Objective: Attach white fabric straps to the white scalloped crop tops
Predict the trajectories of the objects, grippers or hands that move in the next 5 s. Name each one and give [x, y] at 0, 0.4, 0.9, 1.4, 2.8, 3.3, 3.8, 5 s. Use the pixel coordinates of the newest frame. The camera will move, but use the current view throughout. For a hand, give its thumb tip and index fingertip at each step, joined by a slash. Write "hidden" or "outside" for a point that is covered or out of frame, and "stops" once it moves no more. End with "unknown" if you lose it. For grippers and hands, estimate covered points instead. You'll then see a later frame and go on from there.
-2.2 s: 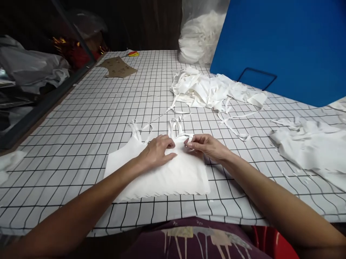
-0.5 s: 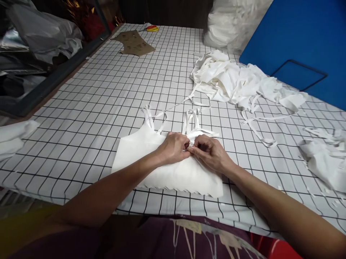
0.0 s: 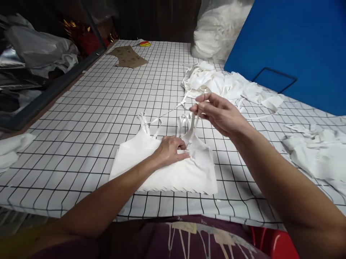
white scalloped crop top: [167, 170] [167, 171] [166, 168] [166, 168] [156, 175] [154, 171] [160, 170] [162, 171]
left hand: [189, 154]/[181, 153] [190, 149]/[185, 145] [149, 147]/[153, 135] [154, 152]/[157, 136] [156, 153]/[159, 135] [154, 151]/[157, 136] [146, 141]/[148, 139] [142, 144]/[144, 146]
right hand: [196, 104]/[195, 102] [192, 132]/[193, 119] [187, 134]/[187, 136] [164, 97]/[168, 99] [139, 164]/[144, 164] [165, 188]/[162, 198] [143, 135]/[145, 136] [143, 144]/[142, 140]

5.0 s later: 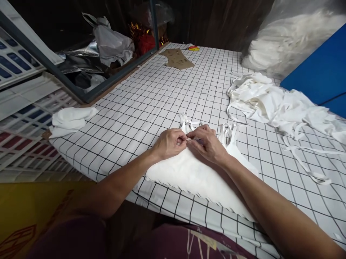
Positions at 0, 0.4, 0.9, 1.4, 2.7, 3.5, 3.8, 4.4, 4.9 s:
white scalloped crop top: [197, 174] [198, 174] [198, 174] [198, 173] [201, 174] [195, 173] [194, 174] [189, 162] [189, 162]
left hand: [185, 142]/[187, 144] [186, 144]/[188, 146] [186, 153]/[182, 149] [188, 151]/[180, 152] [188, 152]/[186, 151] [191, 151]/[195, 131] [191, 155]/[196, 133] [185, 150]/[196, 137] [273, 161]/[266, 151]
right hand: [187, 142]/[186, 138] [189, 144]/[188, 142] [189, 144]/[188, 146] [187, 147]/[188, 149] [192, 145]/[191, 145] [181, 110]/[187, 112] [195, 114]/[196, 110] outside outside

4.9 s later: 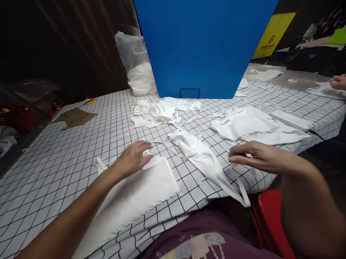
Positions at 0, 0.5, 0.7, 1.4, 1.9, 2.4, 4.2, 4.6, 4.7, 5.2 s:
white scalloped crop top: [201, 157] [208, 151] [210, 143] [191, 150] [199, 152] [201, 150] [185, 162] [186, 165] [186, 164] [179, 132]
left hand: [153, 154]/[154, 148] [184, 132]/[182, 133] [182, 122]/[179, 126] [173, 144]/[168, 148] [167, 142]/[166, 144] [185, 124]/[180, 128] [153, 162]/[150, 163] [159, 162]/[156, 162] [157, 161]/[156, 160] [143, 127]/[142, 125]
right hand: [224, 152]/[230, 156] [219, 141]/[221, 147] [224, 133]/[221, 138] [198, 156]/[197, 158] [253, 120]/[252, 132] [189, 128]/[191, 127] [218, 140]/[219, 142] [200, 143]/[195, 139] [201, 139]/[203, 140] [228, 113]/[225, 110]

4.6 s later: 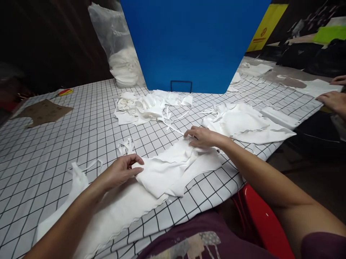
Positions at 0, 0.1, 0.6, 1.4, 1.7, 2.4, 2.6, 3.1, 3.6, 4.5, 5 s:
white scalloped crop top: [176, 168] [176, 168] [166, 135] [165, 146] [174, 140] [184, 138] [183, 139] [186, 141] [177, 128] [152, 110] [146, 89]
left hand: [145, 167]/[143, 166] [142, 167]/[142, 164] [121, 130]/[121, 126] [150, 119]/[146, 122] [188, 146]/[182, 149] [193, 141]/[194, 140] [192, 145]/[192, 146] [191, 134]/[190, 127] [194, 67]/[185, 83] [66, 70]/[67, 74] [48, 66]/[53, 70]
right hand: [191, 143]/[186, 139] [192, 139]/[194, 140] [222, 113]/[219, 110] [192, 114]/[194, 106] [181, 111]/[185, 102] [194, 109]/[197, 101] [194, 111]/[197, 103] [192, 113]/[196, 107] [186, 137]/[176, 125] [204, 76]/[209, 77] [200, 59]/[203, 59]

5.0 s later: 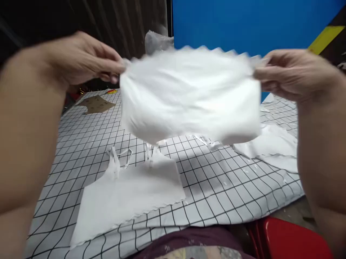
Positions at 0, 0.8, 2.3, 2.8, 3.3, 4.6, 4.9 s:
white scalloped crop top: [189, 97] [182, 169] [184, 178] [185, 179] [184, 176] [188, 176] [188, 177]
left hand: [132, 74]/[131, 76] [138, 176]/[145, 177] [200, 153]/[196, 149] [203, 151]/[204, 153] [203, 149]/[204, 151] [209, 151]/[208, 154] [205, 154]/[204, 157]
right hand: [243, 79]/[245, 79] [228, 182]/[225, 182] [201, 133]/[200, 131] [214, 136]/[215, 143] [220, 178]/[218, 185] [207, 142]/[209, 144] [209, 139]/[207, 142]

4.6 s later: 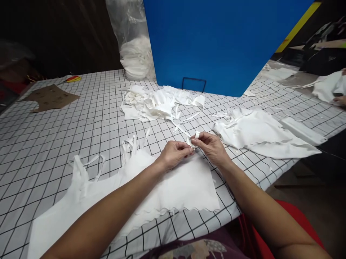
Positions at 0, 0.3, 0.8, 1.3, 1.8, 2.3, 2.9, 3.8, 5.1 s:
white scalloped crop top: [173, 183] [173, 184] [172, 186] [170, 188] [169, 189] [169, 189] [170, 189] [170, 187] [167, 184]
left hand: [195, 150]/[194, 153] [191, 153]/[190, 156] [186, 154]/[184, 159] [183, 170]/[180, 168] [184, 167]/[180, 169] [183, 167]/[179, 169] [183, 168]/[180, 168] [186, 170]/[184, 153] [153, 165]/[158, 152]
right hand: [193, 141]/[195, 142] [194, 137]/[193, 139] [185, 155]/[179, 151] [188, 161]/[188, 162] [183, 165]/[184, 167] [184, 164]/[186, 166] [184, 166]/[185, 168] [184, 125]/[185, 125] [143, 123]/[147, 124]

